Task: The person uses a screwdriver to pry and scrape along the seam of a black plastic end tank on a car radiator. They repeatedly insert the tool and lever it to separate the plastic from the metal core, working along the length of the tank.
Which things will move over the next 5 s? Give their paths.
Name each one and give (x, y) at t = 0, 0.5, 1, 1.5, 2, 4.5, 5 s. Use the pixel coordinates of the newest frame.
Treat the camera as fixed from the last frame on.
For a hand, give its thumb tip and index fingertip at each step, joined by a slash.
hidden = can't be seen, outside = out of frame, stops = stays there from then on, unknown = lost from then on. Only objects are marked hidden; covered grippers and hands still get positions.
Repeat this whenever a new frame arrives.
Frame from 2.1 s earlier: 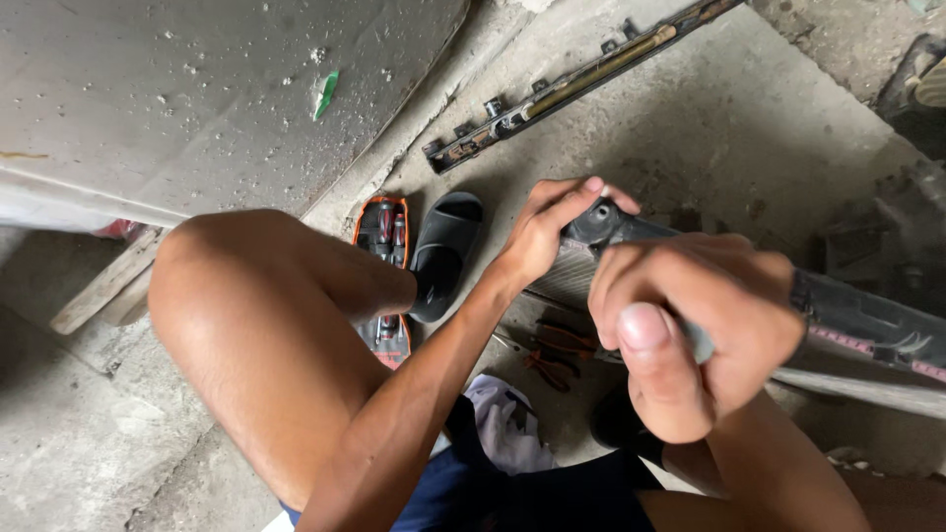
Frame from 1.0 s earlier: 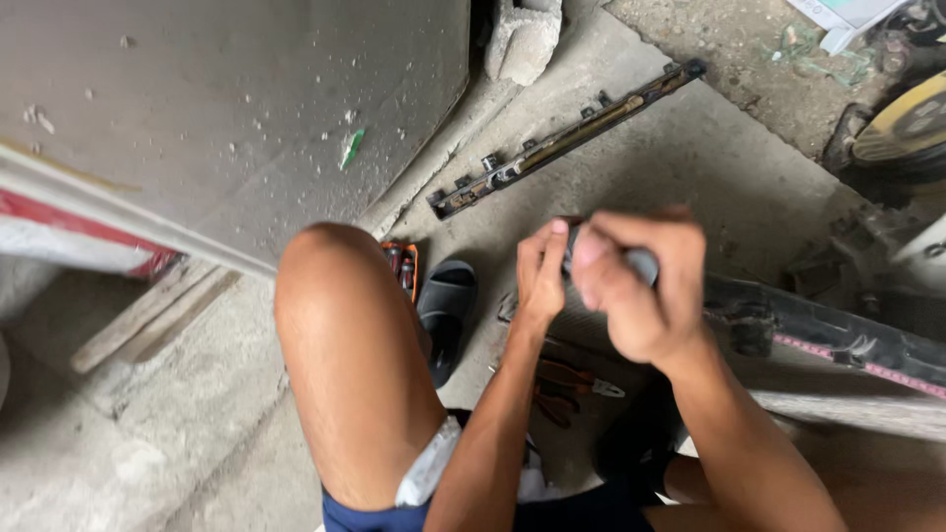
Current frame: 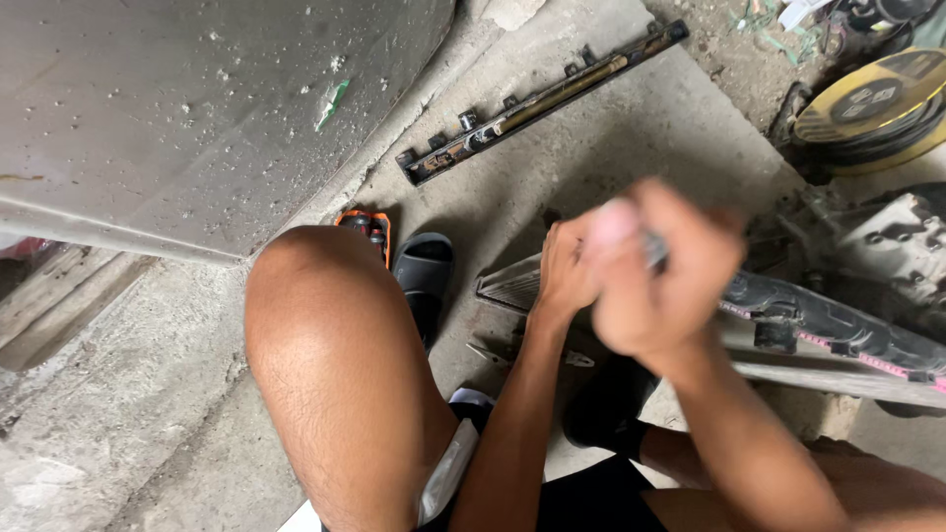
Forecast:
black and red handled flat screwdriver: (647, 248) (722, 294) (749, 289) (737, 239) (724, 304) (821, 343) (869, 358)
car radiator with black plastic end tank: (754, 328) (800, 334) (842, 334) (794, 330) (745, 274) (770, 311) (770, 311)
left hand: (614, 215)/(620, 219) (603, 211)/(600, 212) (586, 233)/(587, 219) (579, 231)/(576, 242) (579, 218)/(576, 246) (546, 257)/(576, 326) (633, 258)/(617, 270)
right hand: (618, 226)/(615, 252) (796, 272)/(753, 300) (793, 272)/(728, 315) (871, 170)/(794, 229) (863, 323)/(783, 333) (932, 385)/(903, 388) outside/(924, 399)

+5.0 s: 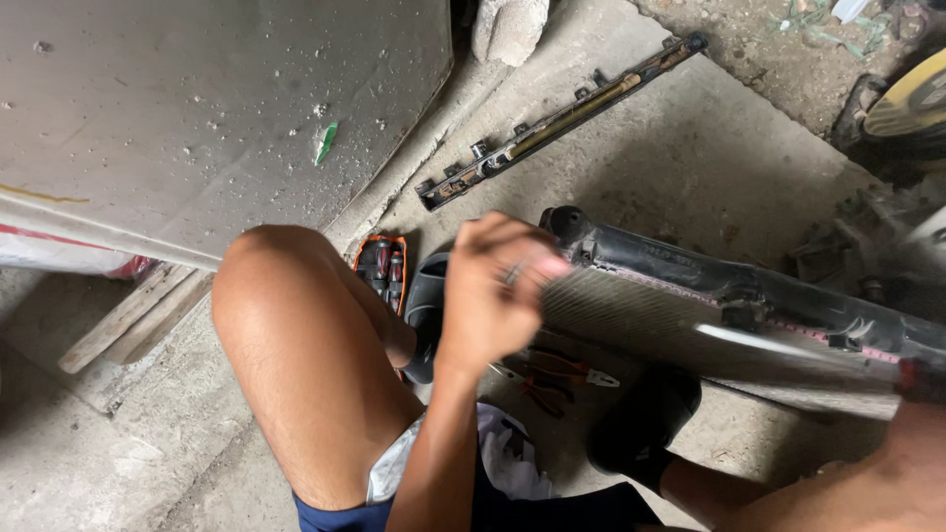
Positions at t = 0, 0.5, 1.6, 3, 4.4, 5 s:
black and red handled flat screwdriver: (894, 375) (675, 298) (646, 246) (651, 232) (667, 219) (656, 259)
car radiator with black plastic end tank: (746, 322) (667, 296) (708, 281) (668, 288) (766, 316) (624, 295)
left hand: (564, 262)/(556, 275) (547, 169)/(594, 201) (595, 234)/(603, 245) (597, 219)/(616, 233) (608, 212)/(622, 233) (663, 295)/(656, 291)
right hand: outside (819, 315)/(752, 328) (786, 232)/(710, 275) (788, 204)/(727, 216) (813, 152)/(742, 191) (813, 257)/(737, 270)

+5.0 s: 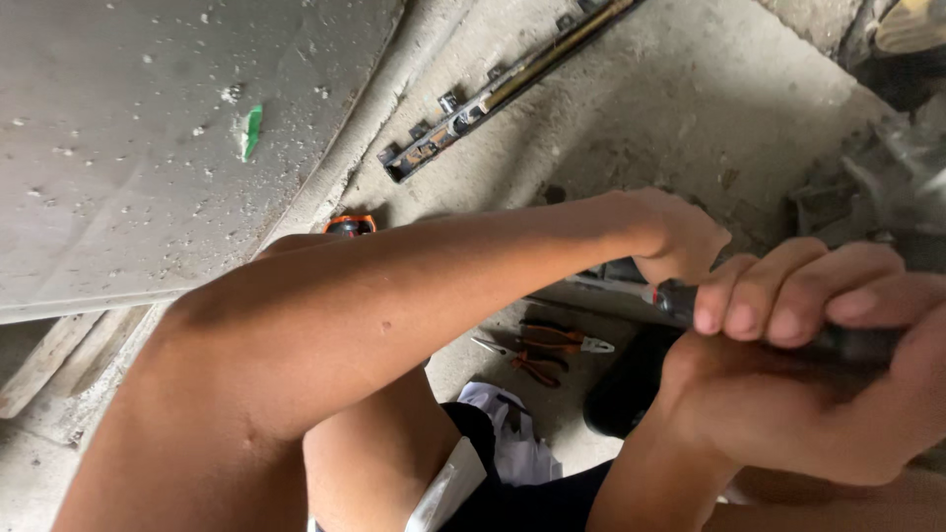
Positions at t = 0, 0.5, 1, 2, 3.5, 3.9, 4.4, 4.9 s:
black and red handled flat screwdriver: (709, 310) (708, 294) (672, 302) (699, 392) (680, 393) (556, 457) (569, 518) (665, 527)
car radiator with black plastic end tank: (636, 288) (632, 297) (606, 293) (693, 319) outside outside (816, 401) (813, 408)
left hand: (687, 301)/(677, 290) (709, 299)/(697, 292) (793, 340)/(801, 306) (606, 304)/(606, 293) (644, 454)/(651, 264) (533, 499)/(615, 402) outside outside/(676, 490)
right hand: (945, 335)/(828, 340) (901, 305)/(815, 310) (878, 307)/(826, 319) (860, 516)/(824, 477) (787, 446)/(682, 358) (617, 352)/(635, 222) (546, 341)/(620, 272) (578, 314)/(613, 289)

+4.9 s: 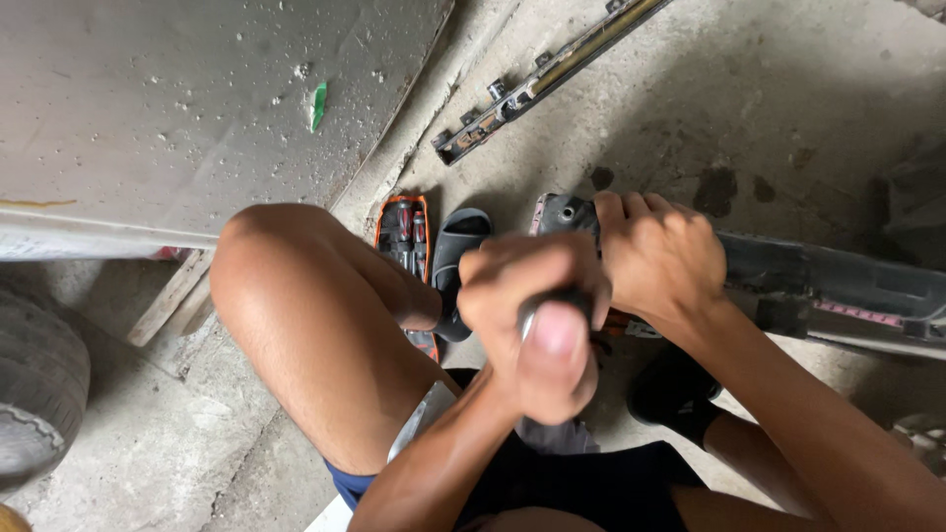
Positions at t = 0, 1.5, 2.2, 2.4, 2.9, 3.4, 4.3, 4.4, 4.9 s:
black and red handled flat screwdriver: (550, 303) (413, 286) (427, 253) (490, 211) (479, 164) (465, 337) (628, 209) (531, 301) (488, 375)
car radiator with black plastic end tank: (769, 288) (713, 295) (694, 294) (720, 293) (723, 290) (653, 313) (711, 335) (699, 329) (706, 314)
left hand: (570, 311)/(586, 308) (318, 294)/(426, 300) (364, 236)/(470, 260) (466, 148)/(528, 206) (505, 115)/(557, 181) (460, 378)/(515, 340) (661, 242)/(635, 223) (540, 319)/(572, 283) (518, 415)/(545, 361)
right hand: (578, 242)/(613, 219) (527, 245)/(554, 185) (527, 256)/(556, 208) (568, 251)/(596, 220) (594, 247)/(611, 220) (549, 268)/(534, 205) (573, 263)/(563, 199) (562, 255)/(552, 187) (549, 257)/(555, 201)

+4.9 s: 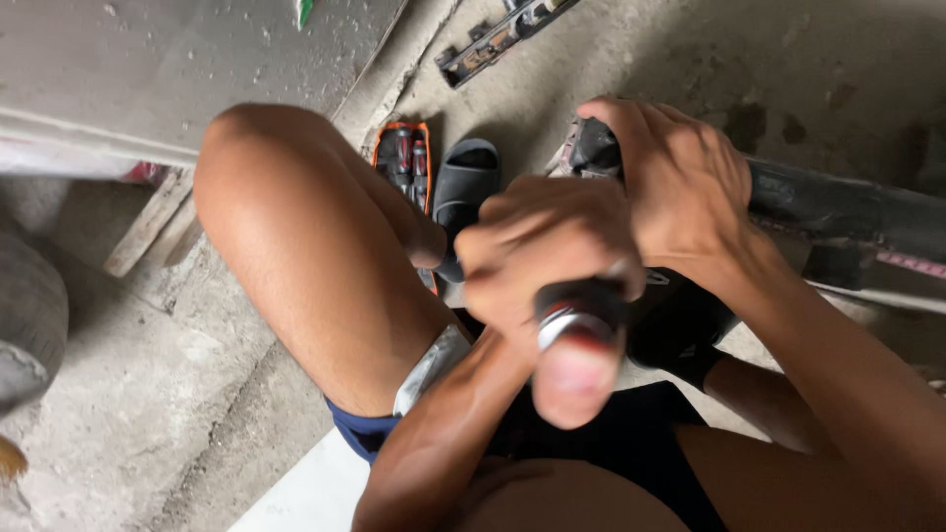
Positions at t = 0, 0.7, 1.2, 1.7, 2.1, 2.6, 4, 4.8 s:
black and red handled flat screwdriver: (579, 288) hidden hidden (442, 213) (431, 218) (453, 232) (580, 333) (654, 318)
car radiator with black plastic end tank: (820, 229) (826, 243) (818, 242) (816, 252) (832, 246) (835, 239) (893, 251) (879, 232)
left hand: (651, 331)/(638, 276) (857, 72)/(757, 74) (737, 152)/(695, 118) (285, 220)/(417, 222) (278, 228)/(407, 229) (340, 246)/(473, 244) (547, 485)/(619, 386) (758, 505)/(733, 419)
right hand: (592, 177)/(606, 109) (582, 179)/(621, 152) (604, 167)/(634, 131) (626, 128)/(601, 126) (638, 123)/(610, 128) (642, 112)/(617, 116) (675, 135)/(644, 126) (582, 215)/(627, 94)

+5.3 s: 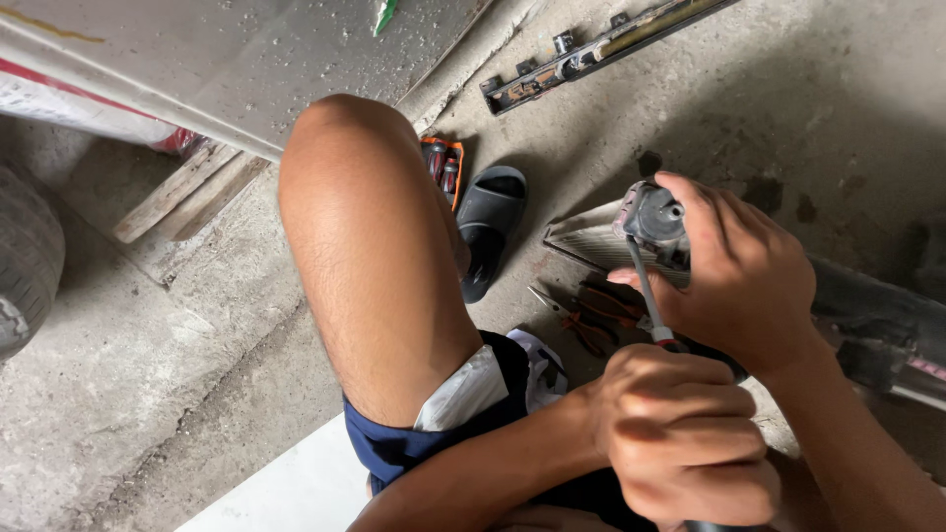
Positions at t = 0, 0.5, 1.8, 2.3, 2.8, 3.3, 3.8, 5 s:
black and red handled flat screwdriver: (673, 362) (822, 357) (648, 432) (713, 418) (795, 408) (756, 413) (788, 435) (514, 355)
car radiator with black plastic end tank: (857, 322) (836, 269) outside (936, 376) (935, 381) outside outside outside
left hand: (747, 497)/(734, 469) outside/(933, 371) (616, 503)/(678, 411) outside outside/(923, 523) outside/(909, 508) outside (402, 442)/(527, 402)
right hand: (610, 268)/(666, 178) (625, 251)/(660, 192) (714, 228)/(699, 187) (650, 291)/(688, 186) (657, 276)/(698, 193) (648, 298)/(696, 216) (663, 286)/(701, 210) (659, 279)/(711, 181)

